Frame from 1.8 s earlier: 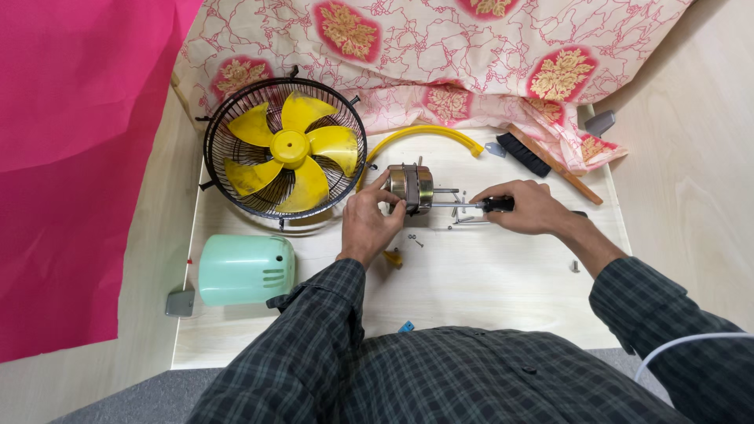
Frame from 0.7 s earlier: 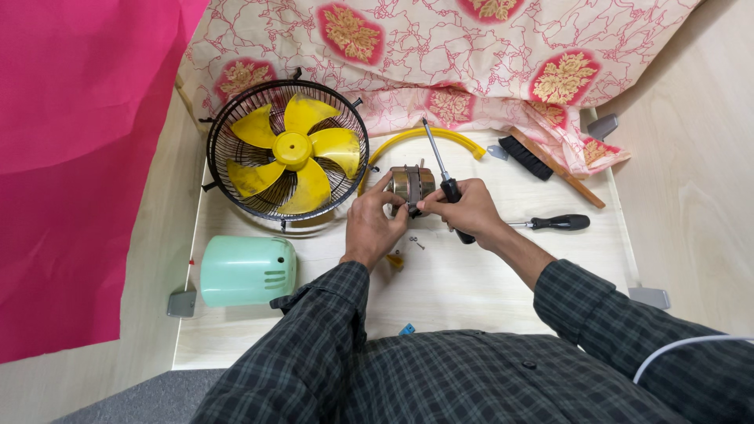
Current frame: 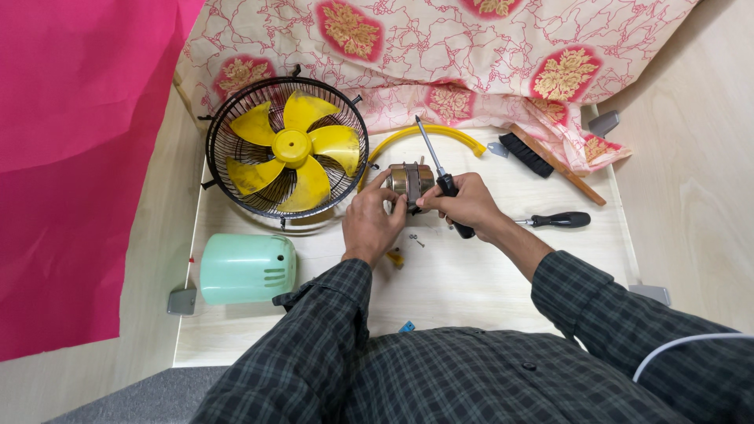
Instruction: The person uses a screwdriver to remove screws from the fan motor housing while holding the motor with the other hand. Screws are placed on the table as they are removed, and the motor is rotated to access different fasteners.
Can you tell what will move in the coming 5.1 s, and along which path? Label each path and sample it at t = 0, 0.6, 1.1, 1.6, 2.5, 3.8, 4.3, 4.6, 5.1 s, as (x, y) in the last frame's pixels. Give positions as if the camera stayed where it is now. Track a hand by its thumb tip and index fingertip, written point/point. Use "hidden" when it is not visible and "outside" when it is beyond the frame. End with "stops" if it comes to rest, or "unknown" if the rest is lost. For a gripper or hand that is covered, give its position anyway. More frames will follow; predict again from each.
black-handled Phillips screwdriver: (443, 177) (442, 176) (443, 176) (441, 176) (437, 172) (431, 165) stops
right hand: (419, 204)/(427, 204) (421, 202)/(427, 202) (422, 201)/(428, 201) (421, 201)/(429, 201) (423, 199)/(432, 200) (408, 189)/(426, 197) stops

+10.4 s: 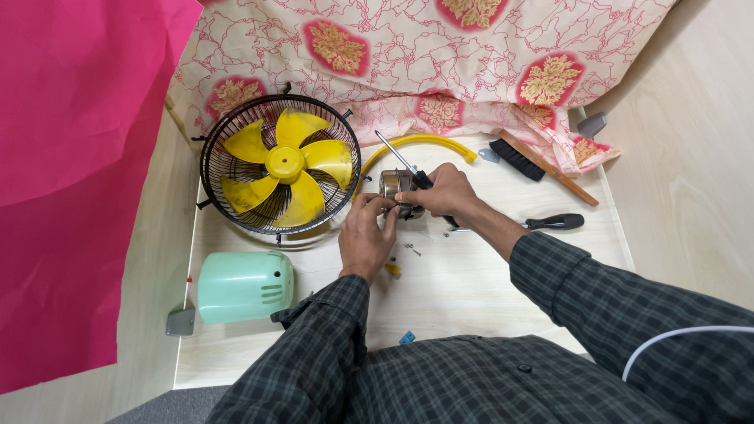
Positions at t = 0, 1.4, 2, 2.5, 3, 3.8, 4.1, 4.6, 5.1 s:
black-handled Phillips screwdriver: (418, 177) (465, 181) (471, 213) (469, 214) (471, 199) (469, 204) (469, 213) stops
left hand: (396, 213)/(391, 213) (401, 220)/(388, 208) (408, 219)/(393, 207) (409, 220)/(394, 208) (409, 221)/(393, 207) (413, 221)/(390, 186) stops
right hand: (398, 199)/(424, 205) (462, 196)/(467, 200) (475, 228)/(480, 220) (473, 229)/(477, 219) (475, 210)/(478, 199) (477, 213)/(474, 199) (476, 230)/(478, 208) (472, 233)/(479, 215) (473, 233)/(479, 218)

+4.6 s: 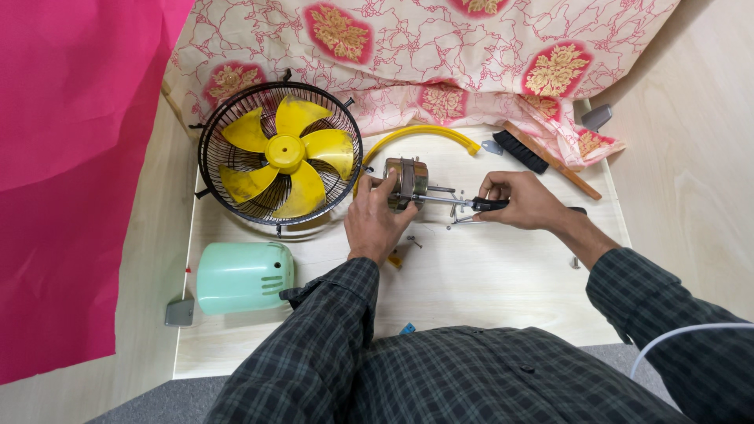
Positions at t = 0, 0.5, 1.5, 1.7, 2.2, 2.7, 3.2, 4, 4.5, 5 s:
black-handled Phillips screwdriver: (471, 204) (471, 204) (454, 168) (437, 169) (428, 163) stops
left hand: (413, 210)/(393, 175) (413, 210)/(394, 175) (414, 206)/(386, 175) (414, 204)/(387, 177) (395, 199)/(393, 196) (399, 199)/(393, 201) (399, 198)/(392, 202) (398, 199)/(396, 188) (396, 200)/(395, 193) (401, 204)/(399, 197)
right hand: (475, 222)/(481, 204) (476, 222)/(482, 207) (427, 185)/(438, 192) (407, 187)/(426, 196) (401, 187)/(418, 190) (402, 186)/(418, 188) (403, 187)/(420, 190) (404, 185)/(418, 189) (405, 183)/(420, 192) (412, 178)/(424, 190)

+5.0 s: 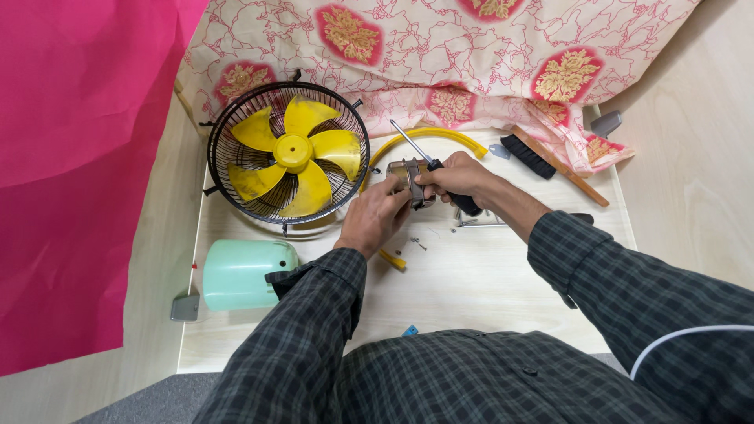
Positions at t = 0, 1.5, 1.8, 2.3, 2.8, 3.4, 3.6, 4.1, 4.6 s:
black-handled Phillips screwdriver: (432, 164) (460, 175) (493, 184) (508, 187) (505, 192) (504, 189) (520, 170) (495, 155) (478, 160)
silver screw: hidden hidden hidden hidden hidden (487, 192) (491, 173) (461, 156) (444, 173)
left hand: (407, 206)/(405, 198) (400, 200)/(396, 191) (425, 215)/(398, 164) (419, 212)/(406, 162) (427, 200)/(406, 161) (436, 210)/(394, 172) (434, 213)/(394, 181) (403, 174)/(390, 170) (383, 189)/(388, 172)
right hand: (419, 181)/(430, 192) (436, 187)/(440, 201) (469, 192)/(464, 197) (476, 208)/(480, 206) (483, 215)/(484, 209) (492, 199)/(496, 199) (493, 180)/(498, 177) (468, 163)/(467, 162) (452, 177)/(451, 172)

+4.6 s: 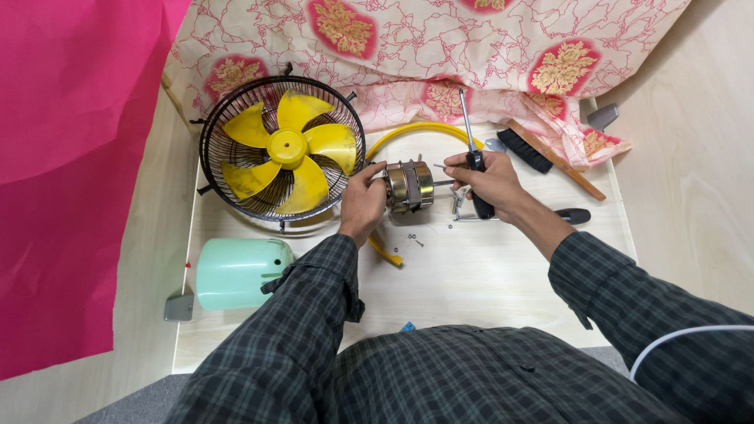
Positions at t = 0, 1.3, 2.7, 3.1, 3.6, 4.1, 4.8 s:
black-handled Phillips screwdriver: (474, 153) (450, 160) (485, 174) (465, 168) (440, 169) stops
metal fan motor: (409, 186) (411, 193) (420, 197) (421, 201) (418, 197) stops
left hand: (377, 183)/(382, 166) (404, 189)/(401, 173) (402, 245)/(409, 238) (414, 245)/(410, 243) (409, 197)/(406, 193) (407, 173)/(401, 178) (406, 172)/(403, 175)
right hand: (448, 170)/(447, 166) (428, 176)/(429, 164) (460, 183)/(460, 181) (434, 188)/(445, 181) (424, 181)/(423, 176) stops

